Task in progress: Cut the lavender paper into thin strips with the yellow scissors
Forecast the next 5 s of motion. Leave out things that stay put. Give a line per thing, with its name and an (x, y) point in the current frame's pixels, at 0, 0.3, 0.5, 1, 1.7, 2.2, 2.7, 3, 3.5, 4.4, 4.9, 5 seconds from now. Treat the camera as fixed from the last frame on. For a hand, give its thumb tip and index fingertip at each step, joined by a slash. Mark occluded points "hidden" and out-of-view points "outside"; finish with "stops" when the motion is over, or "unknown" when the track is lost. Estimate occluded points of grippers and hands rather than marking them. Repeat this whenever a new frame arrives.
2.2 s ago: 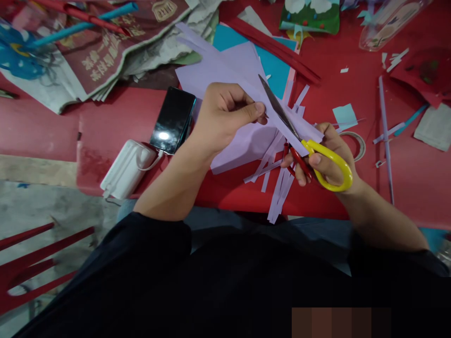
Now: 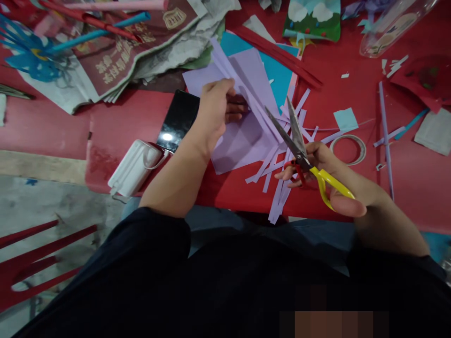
yellow-handled scissors: (307, 164) (315, 147) (306, 142) (301, 146) (295, 150) (288, 153) (291, 156) (295, 153) (298, 150) (301, 150) (303, 151) (310, 147)
folded lavender paper: (247, 94) (246, 93) (246, 92) (250, 67) (251, 66) (251, 66) (240, 69) (231, 59) (246, 59) (249, 68) (254, 69) (260, 68)
left hand: (233, 79)/(227, 93) (242, 84)/(227, 88) (240, 86)/(229, 86) (252, 86)/(236, 92) (253, 86)/(239, 94) (249, 89)/(248, 89) (236, 88)/(234, 76) (242, 83)/(238, 80) (266, 100)/(255, 106) (267, 106)/(258, 109) (261, 101)/(250, 104) (256, 97)/(243, 100)
right hand: (343, 220)/(299, 162) (366, 181)/(308, 148) (334, 170)/(304, 145) unknown

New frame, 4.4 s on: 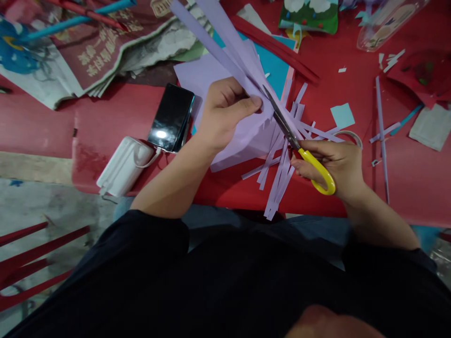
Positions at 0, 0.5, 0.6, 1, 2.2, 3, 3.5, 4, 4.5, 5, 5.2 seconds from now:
yellow-handled scissors: (297, 146) (300, 147) (307, 143) (315, 136) (275, 172) (303, 135) (293, 135) (307, 135) (333, 120) (304, 149) (293, 159)
folded lavender paper: (243, 58) (248, 59) (255, 58) (270, 51) (212, 57) (241, 83) (269, 99) (277, 83) (312, 84) (216, 28) (213, 38)
thin lavender paper strip: (215, 50) (215, 50) (211, 51) hidden hidden (203, 87) stops
left hand: (263, 99)/(254, 103) (257, 95)/(245, 98) (251, 91)/(238, 94) unknown
right hand: (288, 166)/(290, 149) (290, 166)/(293, 146) (294, 166)/(297, 144) (303, 151)/(303, 138) (287, 199)/(276, 135) (301, 182)/(288, 132) (280, 161)/(298, 134) (289, 156)/(307, 139) (309, 138)/(328, 124) unknown

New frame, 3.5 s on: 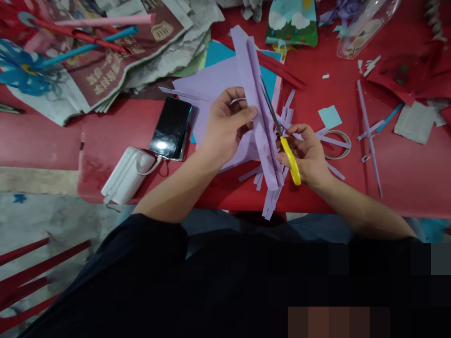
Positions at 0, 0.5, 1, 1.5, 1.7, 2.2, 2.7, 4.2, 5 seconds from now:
yellow-handled scissors: (282, 136) (294, 136) (316, 120) (292, 147) (282, 158) (287, 157) stops
folded lavender paper: (257, 105) (263, 91) (293, 90) (206, 49) (204, 57) (216, 68) (230, 74) (242, 76) (234, 77)
left hand: (257, 105)/(244, 96) (266, 113)/(255, 100) (292, 168)/(278, 164) (221, 70)/(218, 90) (222, 67)/(220, 91) (256, 95)/(244, 113) (262, 112)/(253, 124) (264, 113)/(257, 127) (260, 110)/(253, 121)
right hand: (271, 160)/(288, 135) (278, 155)/(296, 139) (296, 138)/(314, 124) unknown

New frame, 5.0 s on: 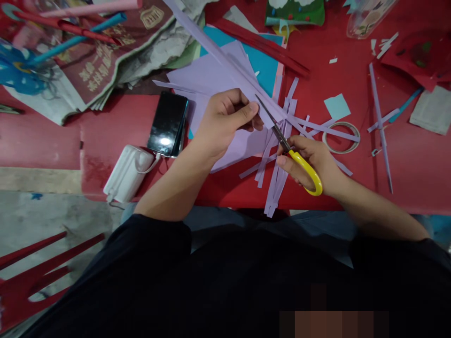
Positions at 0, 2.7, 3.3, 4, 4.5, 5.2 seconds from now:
yellow-handled scissors: (288, 149) hidden (290, 159) (287, 157) (279, 162) (290, 164)
folded lavender paper: (229, 64) (252, 75) (251, 75) (246, 77) (231, 68) (226, 61)
left hand: (260, 101)/(253, 114) (270, 152)/(263, 137) (264, 145)/(262, 133) (232, 97)/(237, 110) (221, 81)/(215, 98) (221, 83)/(217, 95)

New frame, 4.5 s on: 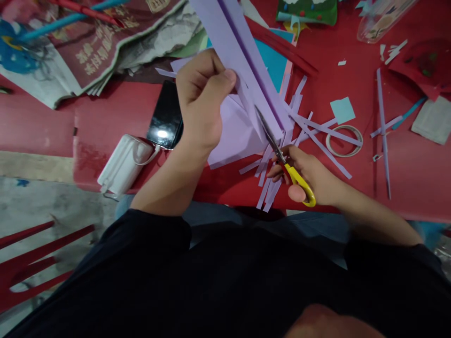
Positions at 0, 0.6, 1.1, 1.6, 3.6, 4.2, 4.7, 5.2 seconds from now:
yellow-handled scissors: (284, 161) (296, 165) (297, 157) (299, 157) hidden (302, 161) (302, 158) (295, 156)
folded lavender paper: (243, 61) (238, 54) (257, 66) (270, 71) (236, 77) (245, 79) (246, 79) (243, 73)
left hand: (233, 74)/(223, 92) (232, 76)/(225, 88) (263, 107)/(251, 112) (279, 131)/(266, 129) (208, 98)/(230, 84) (217, 85)/(251, 89) (205, 115)/(236, 93) (216, 82)/(220, 80)
right hand: (290, 204)/(277, 163) (313, 211)/(270, 159) (305, 195)/(288, 171) (292, 180)/(289, 167) unknown

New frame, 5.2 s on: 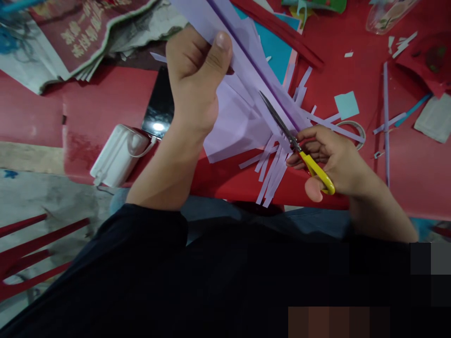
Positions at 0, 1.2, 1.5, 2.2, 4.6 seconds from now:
yellow-handled scissors: (299, 150) (302, 145) (305, 142) hidden (295, 150)
folded lavender paper: (247, 58) (251, 51) (268, 54) (264, 51) (251, 58)
left hand: (218, 66)/(221, 66) (259, 92)/(259, 92) (282, 98)/(266, 104) (282, 104)/(266, 108) outside/(225, 22)
right hand: (305, 202)/(296, 144) (312, 187)/(295, 145) (304, 182)/(296, 143) unknown

